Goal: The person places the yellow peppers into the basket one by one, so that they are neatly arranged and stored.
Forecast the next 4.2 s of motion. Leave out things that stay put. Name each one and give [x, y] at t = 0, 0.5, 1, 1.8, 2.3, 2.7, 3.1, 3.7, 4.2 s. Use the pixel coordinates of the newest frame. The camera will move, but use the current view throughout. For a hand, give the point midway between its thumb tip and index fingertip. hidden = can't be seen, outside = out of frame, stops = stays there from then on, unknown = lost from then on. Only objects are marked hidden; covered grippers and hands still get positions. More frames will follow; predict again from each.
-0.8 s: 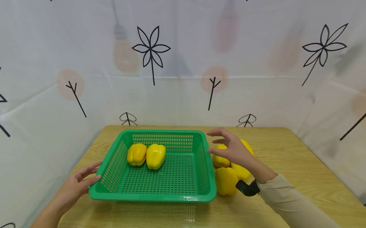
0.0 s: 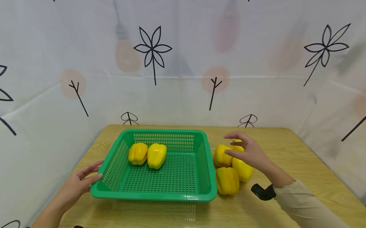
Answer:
yellow bell pepper: [242, 169] [242, 169] [242, 169] [242, 169] [243, 167] [244, 167] [244, 162] [244, 157] [240, 151]
right hand: [230, 145] [237, 150] [243, 154] [248, 161] [248, 161] [249, 160] [252, 156] [253, 149] [250, 145]

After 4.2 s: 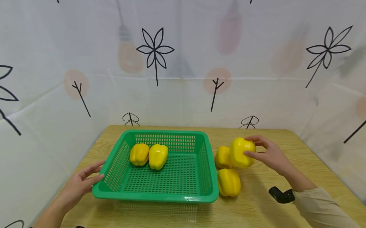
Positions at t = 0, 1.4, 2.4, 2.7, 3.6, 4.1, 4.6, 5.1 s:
yellow bell pepper: [242, 153] [222, 141] [198, 136] [192, 136] [175, 139] [176, 151] [176, 157] [176, 157]
right hand: [251, 146] [230, 135] [205, 130] [198, 129] [181, 134] [180, 145] [180, 153] [182, 151]

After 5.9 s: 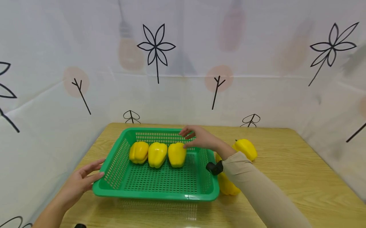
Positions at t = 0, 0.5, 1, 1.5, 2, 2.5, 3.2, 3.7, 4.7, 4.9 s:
right hand: [186, 142] [194, 148] [207, 149] [218, 150] [231, 150] [243, 151] [253, 149] [253, 147] [251, 150] [251, 151]

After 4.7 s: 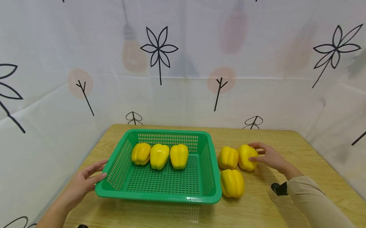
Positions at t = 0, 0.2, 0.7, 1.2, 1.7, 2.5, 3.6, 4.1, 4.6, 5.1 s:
yellow bell pepper: [248, 157] [248, 158] [250, 157] [251, 152] [254, 146] [243, 140] [223, 134] [210, 133] [197, 134] [184, 135]
right hand: [254, 152] [254, 153] [256, 152] [259, 147] [261, 141] [250, 134] [229, 129] [217, 128] [204, 128] [190, 130]

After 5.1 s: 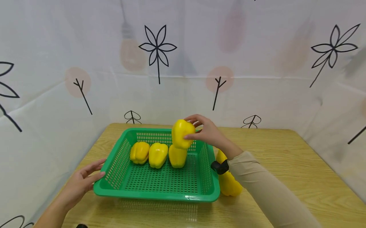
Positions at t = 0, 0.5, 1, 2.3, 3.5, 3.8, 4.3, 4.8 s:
yellow bell pepper: [183, 134] [174, 138] [168, 143] [143, 174] [133, 177] stops
right hand: [189, 129] [180, 133] [173, 138] [146, 170] [142, 171] [144, 165] [147, 155] [158, 151]

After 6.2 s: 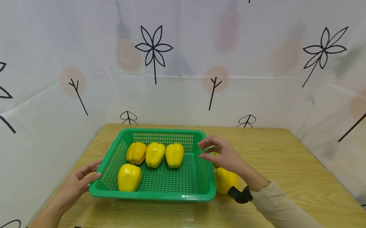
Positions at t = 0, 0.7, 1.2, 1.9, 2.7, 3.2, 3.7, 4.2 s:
yellow bell pepper: [226, 181] [226, 181] [226, 181] [226, 181] [225, 178] [224, 176] [225, 171] [224, 165]
right hand: [205, 152] [224, 159] [227, 165] [230, 173] [231, 180] [232, 178] [233, 174] [234, 166]

